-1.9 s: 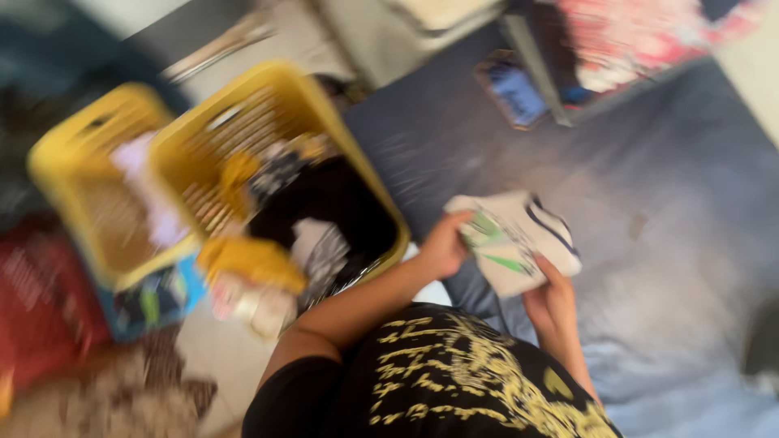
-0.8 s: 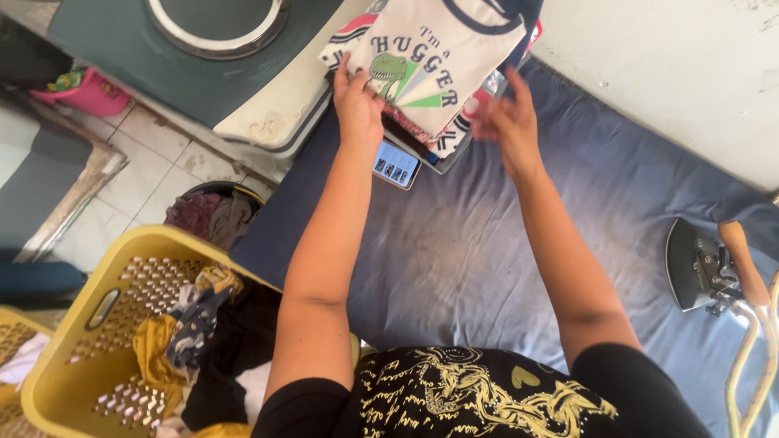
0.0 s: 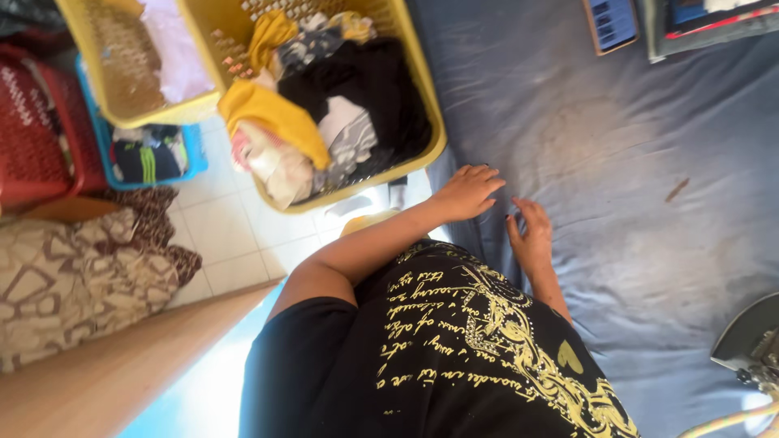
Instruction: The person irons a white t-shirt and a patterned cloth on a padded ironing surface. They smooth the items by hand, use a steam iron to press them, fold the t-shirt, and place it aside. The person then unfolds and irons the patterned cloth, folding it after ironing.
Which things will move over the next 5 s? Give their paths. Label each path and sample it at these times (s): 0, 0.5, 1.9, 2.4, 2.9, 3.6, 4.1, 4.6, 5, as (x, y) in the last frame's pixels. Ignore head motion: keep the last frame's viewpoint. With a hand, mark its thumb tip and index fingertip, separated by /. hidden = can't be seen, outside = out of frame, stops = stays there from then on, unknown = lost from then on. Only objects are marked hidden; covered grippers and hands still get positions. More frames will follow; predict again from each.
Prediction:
cream cloth with pink flowers and checked trim: (273, 163) (273, 163) (385, 155) (487, 194) (602, 234) (592, 229) stops
mustard yellow garment: (278, 116) (278, 116) (366, 49) (349, 38) (349, 38) hidden hidden hidden hidden
grey and white patterned garment: (347, 140) (347, 140) (347, 140) (377, 135) (402, 131) (378, 11) (393, 45) stops
black and grey mottled garment: (396, 144) (396, 144) (396, 144) (396, 144) (396, 144) (396, 144) (430, 137) (428, 146) (435, 20)
pale pinkish-beige garment: hidden hidden hidden hidden hidden (325, 71) (334, 33) stops
left hand: (490, 202)/(500, 183) (331, 152)/(326, 133) (380, 194)/(379, 167) (423, 203)/(430, 157) (383, 158)/(395, 123) outside (413, 174)/(425, 151) (411, 145)/(412, 138) (370, 34)/(382, 17)
right hand: (511, 217)/(517, 199) (467, 221)/(478, 197) (415, 80)/(431, 43) (552, 227)/(568, 211) (685, 340)/(695, 333) (592, 256)/(619, 259) (552, 244)/(587, 240) (558, 240)/(567, 239) (560, 242)/(566, 241)

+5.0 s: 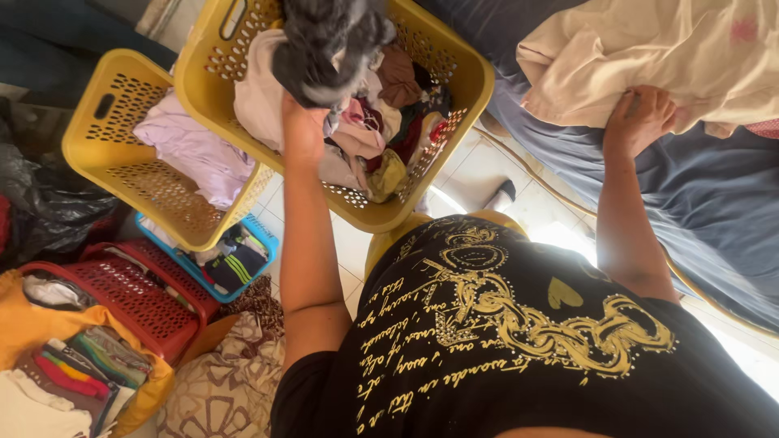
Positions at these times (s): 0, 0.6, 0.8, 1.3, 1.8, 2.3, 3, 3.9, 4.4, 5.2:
cream cloth with pink flowers and checked trim: (651, 63) (651, 63) (650, 102) (652, 107) (705, 79) (676, 82) (642, 150) (618, 95) (628, 101) (592, 126)
black and grey mottled garment: (331, 49) (336, 132) stops
left hand: (306, 90)/(305, 67) (472, 177)/(470, 149) (501, 179)/(518, 138) (435, 77)/(443, 58) outside outside (504, 21)/(501, 16) (381, 13)/outside (634, 139)/(646, 113) (603, 181)/(635, 142)
right hand: (626, 102)/(632, 96) (570, 170)/(602, 136) (602, 168)/(632, 141) outside outside outside outside outside (697, 134)/(691, 116) (660, 160)/(665, 141)

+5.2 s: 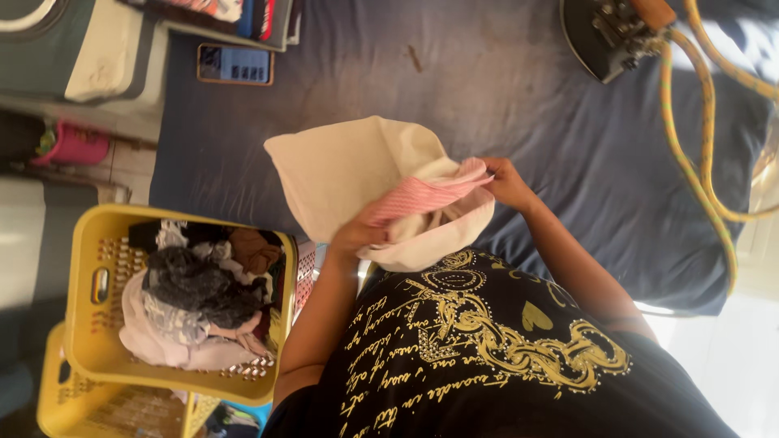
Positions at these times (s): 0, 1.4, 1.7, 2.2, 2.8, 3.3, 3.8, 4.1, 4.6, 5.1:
cream cloth with pink flowers and checked trim: (383, 189) (382, 196) (413, 194) (424, 186) (370, 229) (370, 192) (432, 205) (405, 190) (376, 220) (416, 205)
left hand: (387, 228)/(405, 188) (387, 205)/(401, 184) (385, 225)/(362, 204) (361, 208)/(392, 191) (350, 234)/(366, 209) (262, 226)/(254, 217) (379, 202)/(387, 194) (359, 180)/(382, 169) (316, 200)/(334, 185) (376, 218)/(364, 206)
right hand: (471, 178)/(465, 164) (439, 187)/(427, 167) (461, 149)/(448, 155) (467, 124)/(447, 121) (403, 232)/(391, 211) (482, 128)/(467, 132) (470, 130)/(467, 132) (420, 214)/(412, 205) (386, 245)/(380, 235) (516, 179)/(486, 173)

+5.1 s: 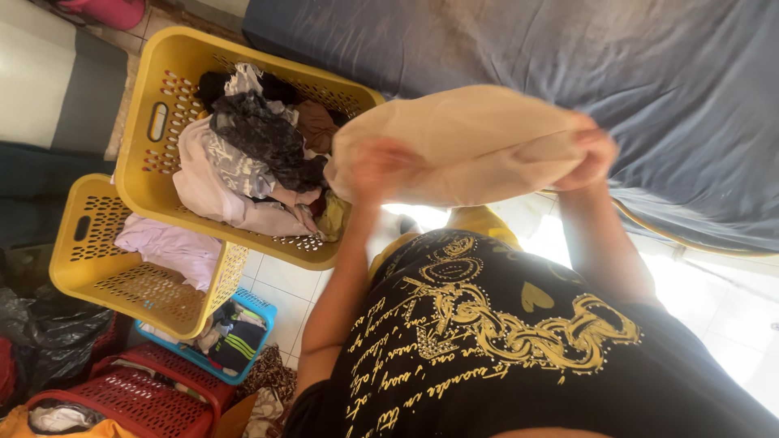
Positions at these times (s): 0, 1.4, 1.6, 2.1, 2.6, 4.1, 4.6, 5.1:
cream cloth with pink flowers and checked trim: (456, 146) (437, 162) (421, 186) (424, 193) (436, 198) (592, 163) (468, 43) (511, 56)
left hand: (408, 152)/(396, 136) (407, 170)/(414, 155) (400, 184)/(407, 171) (415, 195)/(415, 166) (420, 193)/(425, 179) (343, 110)/(322, 75) outside outside
right hand: (582, 135)/(549, 121) (462, 179)/(457, 157) (441, 196)/(434, 182) (411, 218)/(400, 209) (409, 180)/(404, 175) outside outside (668, 25)/(686, 20)

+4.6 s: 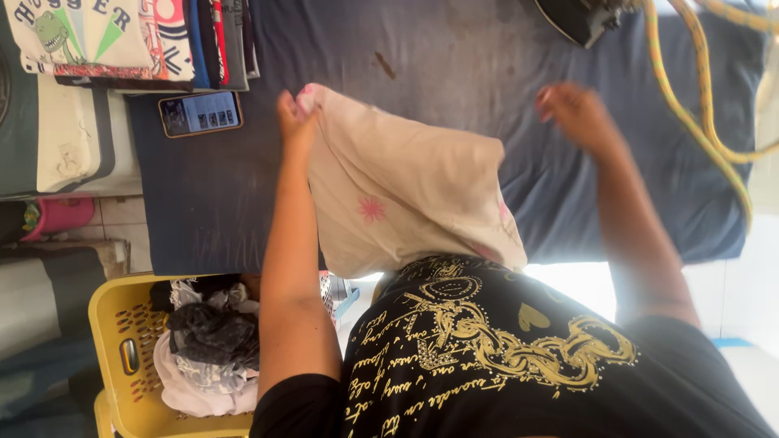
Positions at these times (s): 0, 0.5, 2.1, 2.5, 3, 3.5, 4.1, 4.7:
cream cloth with pink flowers and checked trim: (408, 189) (446, 190) (405, 37) (422, 142) (427, 181) (433, 174) (460, 220) (504, 222)
left hand: (320, 99)/(300, 81) (353, 112)/(345, 109) (253, 79)/(249, 78) (339, 234)/(336, 228) (357, 294)/(352, 286) (336, 116)/(328, 104) (333, 249)/(335, 245) (360, 227)/(360, 220)
right hand: (549, 97)/(542, 97) (562, 147)/(574, 143) (614, 22)/(619, 1) (547, 211)/(540, 205) (539, 264)/(534, 252) (503, 96)/(501, 82) (582, 184)/(586, 171) (658, 197)/(670, 202)

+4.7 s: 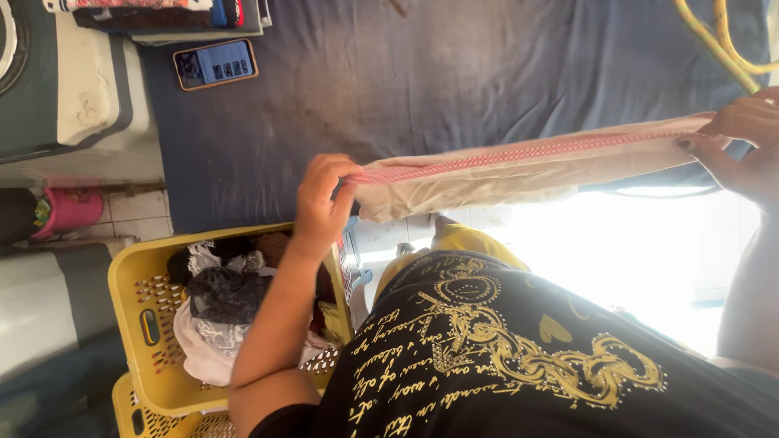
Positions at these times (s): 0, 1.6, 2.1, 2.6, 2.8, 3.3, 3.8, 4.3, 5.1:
cream cloth with pink flowers and checked trim: (517, 168) outside outside (437, 60) (437, 65) (439, 62) outside stops
left hand: (358, 179)/(357, 169) outside (299, 130)/(304, 129) (338, 182)/(338, 176) (337, 183)/(338, 176) (337, 186)/(336, 185) (391, 116)/(379, 83) (367, 141)/(332, 118) (356, 42)/(330, 16)
right hand: (689, 138)/(703, 143) (628, 51)/(620, 46) (572, 86)/(563, 83) (534, 142)/(533, 136) (534, 140)/(534, 139) (548, 136)/(548, 135) (385, 111)/(380, 85) (528, 90)/(552, 61) outside

